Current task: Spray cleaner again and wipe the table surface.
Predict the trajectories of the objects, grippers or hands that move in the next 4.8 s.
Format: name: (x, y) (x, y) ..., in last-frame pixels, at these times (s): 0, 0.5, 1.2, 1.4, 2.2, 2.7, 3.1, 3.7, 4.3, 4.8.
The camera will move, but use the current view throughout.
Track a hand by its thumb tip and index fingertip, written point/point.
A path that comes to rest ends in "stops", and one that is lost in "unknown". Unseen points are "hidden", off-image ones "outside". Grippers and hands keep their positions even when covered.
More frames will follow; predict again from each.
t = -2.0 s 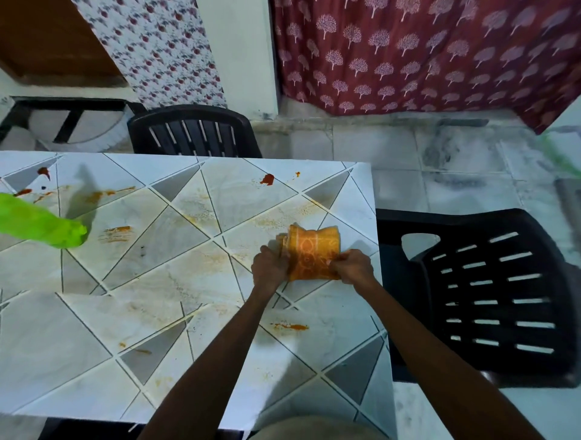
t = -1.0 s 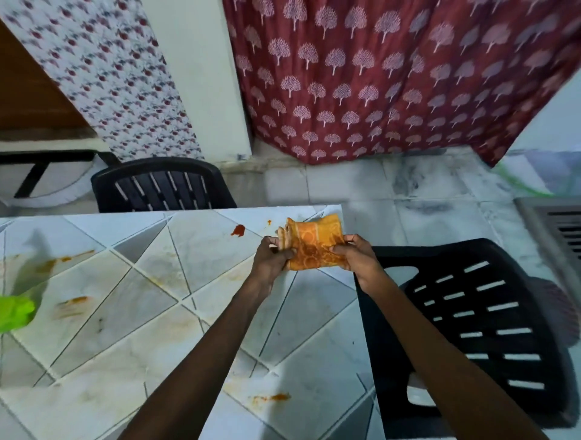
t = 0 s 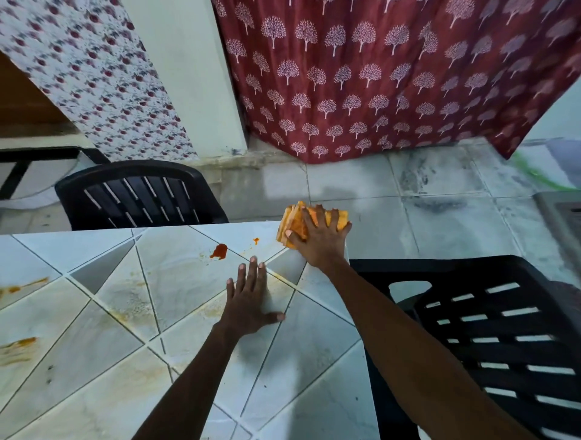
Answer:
orange folded cloth: (311, 224) (327, 250) (308, 226) (298, 279) (275, 297) (258, 271) (253, 224) (241, 254) (225, 290) (208, 290)
left hand: (289, 314)/(261, 263) (289, 315)/(262, 263) (290, 314)/(261, 261) (268, 322)/(250, 277) (226, 314)/(198, 274) (227, 317)/(198, 274) (214, 326)/(199, 283) (209, 317)/(190, 283) (164, 306)/(149, 275) (137, 305)/(138, 276)
right hand: (290, 235)/(306, 212) (305, 261)/(323, 236) (288, 236)/(306, 215) (277, 297)/(291, 265) (255, 316)/(271, 281) (241, 288)/(256, 260) (234, 236)/(253, 216) (218, 266)/(240, 240) (207, 307)/(222, 274) (192, 308)/(198, 275)

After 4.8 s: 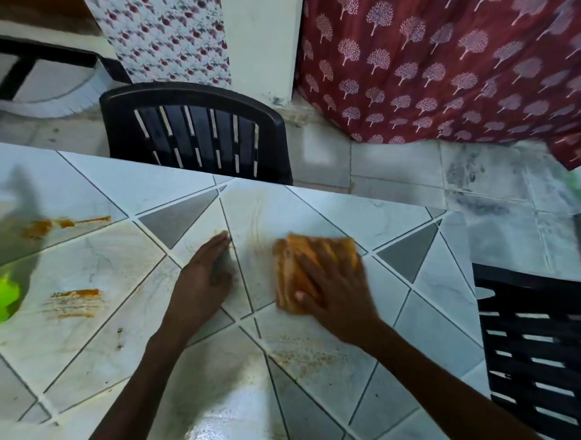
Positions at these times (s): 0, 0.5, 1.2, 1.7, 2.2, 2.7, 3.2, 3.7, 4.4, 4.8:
orange folded cloth: (316, 271) (256, 235) (245, 281) (204, 275) (177, 236) (164, 211) (218, 231) (331, 238) (431, 302) (450, 257)
left hand: (226, 272)/(228, 237) (203, 258)/(199, 231) (159, 274)/(158, 250) (139, 278)/(146, 252) (146, 297)/(129, 267) (156, 312)/(125, 268) (167, 316)/(142, 263) (273, 310)/(259, 250) (377, 328)/(363, 269) (377, 328)/(364, 268)
right hand: (297, 290)/(301, 250) (234, 257)/(244, 218) (231, 308)/(231, 264) (187, 304)/(191, 256) (154, 263)/(167, 219) (136, 234)/(161, 193) (188, 254)/(221, 213) (305, 249)/(341, 220) (407, 314)/(437, 281) (433, 268)/(458, 245)

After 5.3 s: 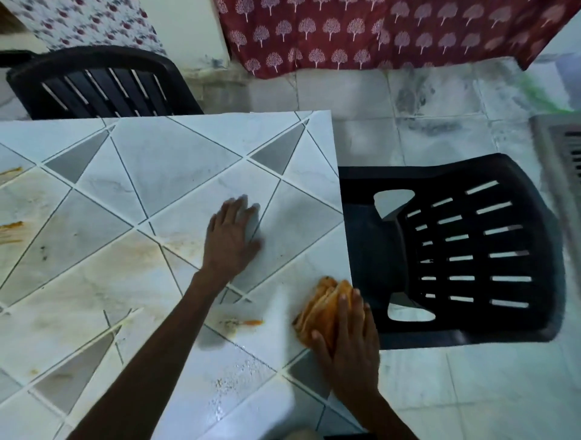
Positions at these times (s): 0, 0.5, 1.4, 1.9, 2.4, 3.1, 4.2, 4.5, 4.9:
orange folded cloth: (329, 314) (318, 237) (287, 330) (214, 235) (245, 226) (155, 221) (112, 245) (26, 286) (82, 238)
left hand: (262, 242)/(254, 208) (275, 290)/(259, 254) (199, 312)/(180, 273) (172, 317)/(151, 282) (130, 320)/(115, 287) (84, 322)/(71, 293) (1, 347)/outside (4, 349)/outside (2, 349)/outside
right hand: (314, 332)/(344, 297) (305, 252)/(326, 222) (267, 347)/(287, 308) (190, 246)/(218, 217) (218, 230)/(253, 211) (132, 234)/(162, 205) (92, 271)/(107, 229) (9, 321)/(16, 275) (56, 260)/(77, 224)

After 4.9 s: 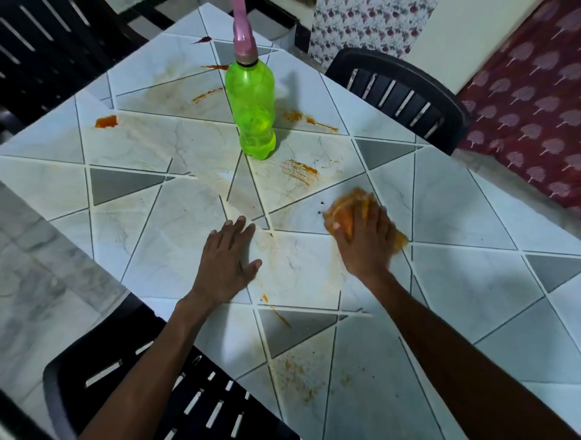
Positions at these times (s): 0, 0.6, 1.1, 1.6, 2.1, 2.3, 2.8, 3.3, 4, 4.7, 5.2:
orange folded cloth: (362, 221) (334, 272) (382, 311) outside outside outside outside outside outside (418, 385) (448, 386)
left hand: (258, 261)/(250, 229) (260, 258)/(249, 227) (258, 271)/(253, 229) (415, 385)/(425, 348) outside/(474, 392) outside/(475, 395) outside/(475, 394) outside/(418, 411) outside/(385, 406) outside/(363, 395) (323, 438)/(309, 356)
right hand: (336, 225)/(358, 205) (310, 286)/(325, 255) (359, 329)/(373, 295) outside/(445, 425) outside/(542, 424) outside outside outside outside/(489, 424) (394, 405)/(405, 364) (421, 387)/(442, 363)

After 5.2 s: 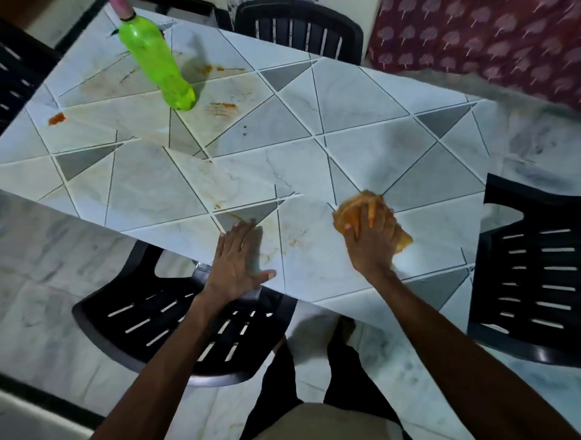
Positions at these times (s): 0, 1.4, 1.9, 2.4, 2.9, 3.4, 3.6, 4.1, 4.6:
orange folded cloth: (369, 222) (299, 228) (305, 201) (290, 230) (230, 243) (217, 213) (271, 259) (209, 244) (308, 274)
left hand: (276, 272)/(258, 230) (249, 279)/(235, 221) (214, 241)/(205, 207) (186, 220)/(194, 192) (182, 208)/(195, 193) (179, 210)/(193, 193) (179, 206)/(194, 194) (179, 209)/(194, 195) (183, 211)/(193, 193)
right hand: (349, 228)/(365, 211) (277, 242)/(294, 217) (279, 204)/(306, 192) (267, 230)/(296, 219) (207, 252)/(230, 229) (196, 221)/(217, 200) (254, 263)/(275, 247) (186, 249)/(206, 229) (287, 269)/(315, 263)

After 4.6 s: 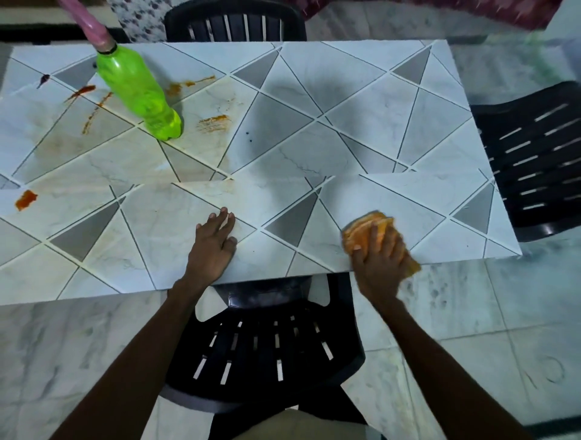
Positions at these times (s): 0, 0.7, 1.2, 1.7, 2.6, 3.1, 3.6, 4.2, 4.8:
orange folded cloth: (378, 243) (291, 211) (279, 244) (273, 170) (265, 206) (293, 197) (300, 223) (316, 237) (279, 176)
left hand: (231, 238)/(231, 217) (209, 243)/(224, 218) (211, 243)/(227, 221) (196, 211)/(202, 186) (196, 210)/(203, 184) (196, 211)/(204, 184) (197, 211)/(205, 183) (197, 214)/(204, 187) (199, 211)/(205, 182)
right hand: (359, 247)/(376, 231) (274, 212)/(294, 195) (262, 253)/(279, 231) (249, 179)/(275, 163) (241, 212)/(268, 195) (273, 194)/(301, 185) (283, 222)/(303, 208) (298, 232)/(318, 221) (262, 181)/(274, 164)

